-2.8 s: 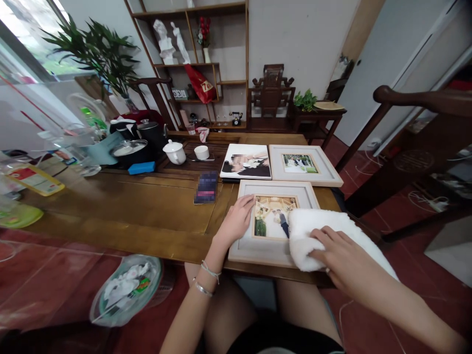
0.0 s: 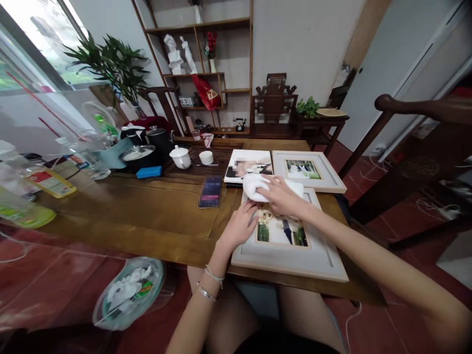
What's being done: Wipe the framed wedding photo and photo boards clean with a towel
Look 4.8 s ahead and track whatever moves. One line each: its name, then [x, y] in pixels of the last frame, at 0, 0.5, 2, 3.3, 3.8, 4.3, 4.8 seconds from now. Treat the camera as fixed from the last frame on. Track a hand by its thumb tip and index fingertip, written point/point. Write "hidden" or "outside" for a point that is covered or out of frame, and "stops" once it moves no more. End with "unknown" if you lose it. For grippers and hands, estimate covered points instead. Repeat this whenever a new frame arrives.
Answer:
white towel: [271, 190] [290, 193] [308, 250] [306, 202] [301, 266] [299, 198] [301, 236]
right hand: [275, 198]/[258, 191] [291, 207]/[276, 203] [311, 272]/[284, 263] [305, 218]/[284, 211] [299, 293]/[268, 279] [301, 215]/[279, 207] [320, 261]/[290, 253]

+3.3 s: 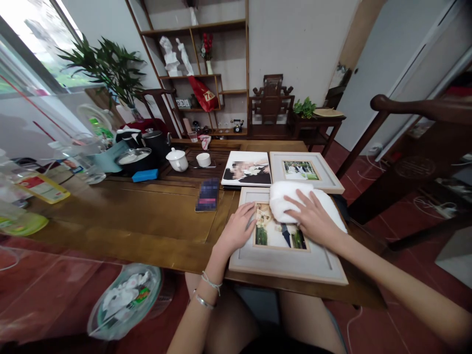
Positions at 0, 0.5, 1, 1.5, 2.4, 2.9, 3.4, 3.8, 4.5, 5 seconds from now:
white towel: [305, 205] [301, 271] [297, 201] [300, 240] [296, 241] [298, 194] [301, 257] [297, 198] [303, 232] [296, 199]
right hand: [304, 221]/[283, 214] [299, 299]/[267, 285] [300, 217]/[277, 210] [320, 265]/[289, 258] [312, 266]/[279, 254] [304, 215]/[284, 205] [299, 292]/[279, 271] [283, 215]/[277, 205] [290, 256]/[278, 246] [292, 216]/[276, 213]

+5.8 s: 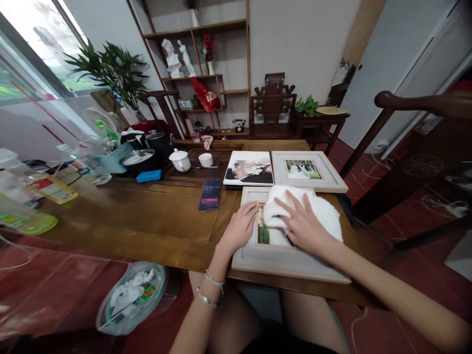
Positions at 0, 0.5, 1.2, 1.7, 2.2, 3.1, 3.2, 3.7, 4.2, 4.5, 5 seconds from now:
white towel: [302, 211] [287, 258] [293, 244] [313, 221] [268, 193] [303, 253] [305, 233] [266, 194] [316, 198] [305, 251] [300, 189]
right hand: [287, 231]/[277, 224] [249, 275]/[247, 267] [273, 268]/[262, 258] [319, 245]/[298, 239] [267, 205]/[250, 200] [303, 279]/[274, 264] [306, 256]/[279, 245] [268, 206]/[250, 202] [316, 211]/[296, 210] [304, 273]/[278, 263] [307, 209]/[288, 198]

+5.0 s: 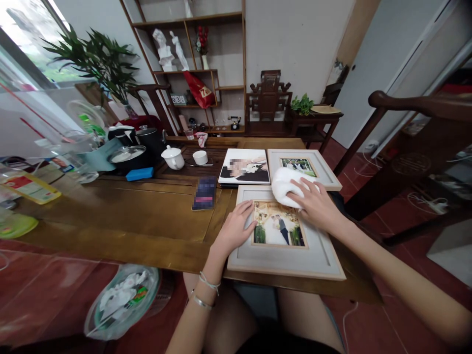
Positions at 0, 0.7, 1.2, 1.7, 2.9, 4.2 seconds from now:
white towel: [296, 188] [301, 230] [286, 199] [295, 258] [300, 243] [285, 194]
right hand: [303, 208]/[285, 197] [307, 262]/[280, 252] [289, 215]/[268, 208] [320, 283]/[287, 283] [311, 265]/[286, 262] [276, 203]/[268, 196]

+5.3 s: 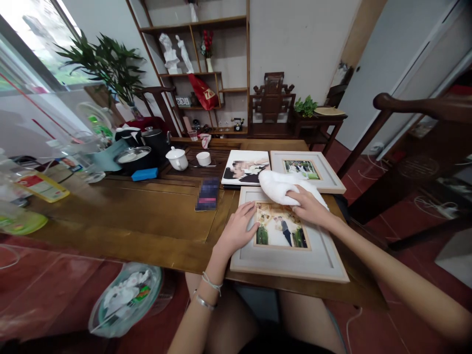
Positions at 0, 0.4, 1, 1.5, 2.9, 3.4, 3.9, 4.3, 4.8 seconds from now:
white towel: [291, 189] [300, 262] [287, 258] [293, 196] [305, 267] [320, 260] [312, 255] stops
framed wedding photo with golden background: [280, 226] [279, 222] [280, 223] [280, 226] [281, 227] [243, 223] [236, 155] [298, 154] [302, 164]
left hand: [259, 223]/[260, 206] [254, 219]/[261, 207] [251, 220]/[261, 207] [257, 220]/[261, 208] [249, 217]/[240, 205] [213, 221]/[197, 205] [204, 151]/[200, 141] [274, 147]/[269, 150] [276, 157]/[270, 160]
right hand: [299, 209]/[279, 200] [282, 298]/[261, 276] [257, 274]/[249, 267] [290, 214]/[270, 205] [342, 296]/[302, 298] [316, 274]/[312, 284] [323, 166]/[309, 170] [336, 164]/[333, 166] [334, 172]/[334, 173]

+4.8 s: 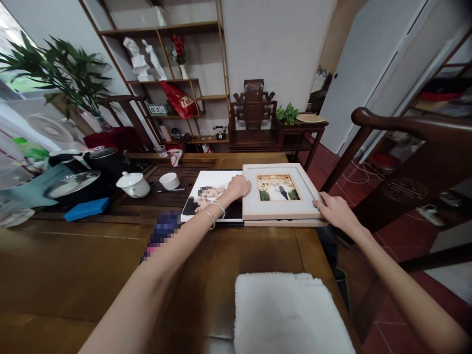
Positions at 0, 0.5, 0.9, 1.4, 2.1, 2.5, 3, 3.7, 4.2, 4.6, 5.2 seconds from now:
white towel: [289, 317] [289, 317] [289, 317] [293, 317] [290, 301] [294, 299] [338, 293] [306, 307] [306, 303] [305, 304] [296, 272]
white photo board with couple close-up: [214, 195] [214, 195] [214, 195] [214, 198] [211, 196] [163, 217] [207, 349] [240, 304] [243, 290] [242, 294] [238, 296]
left hand: [249, 183]/[244, 185] [253, 183]/[246, 185] [217, 190]/[212, 195] [197, 214]/[184, 222] [189, 201]/[188, 201] [100, 241]/[81, 251] [119, 322]/[126, 310] [205, 263]/[205, 261] [210, 274]/[203, 247] [204, 312]/[199, 276] [204, 315]/[214, 284]
right hand: [314, 200]/[315, 200] [316, 204]/[316, 202] [322, 237]/[320, 213] outside/[259, 340] outside outside outside outside outside outside [287, 327]/[267, 315]

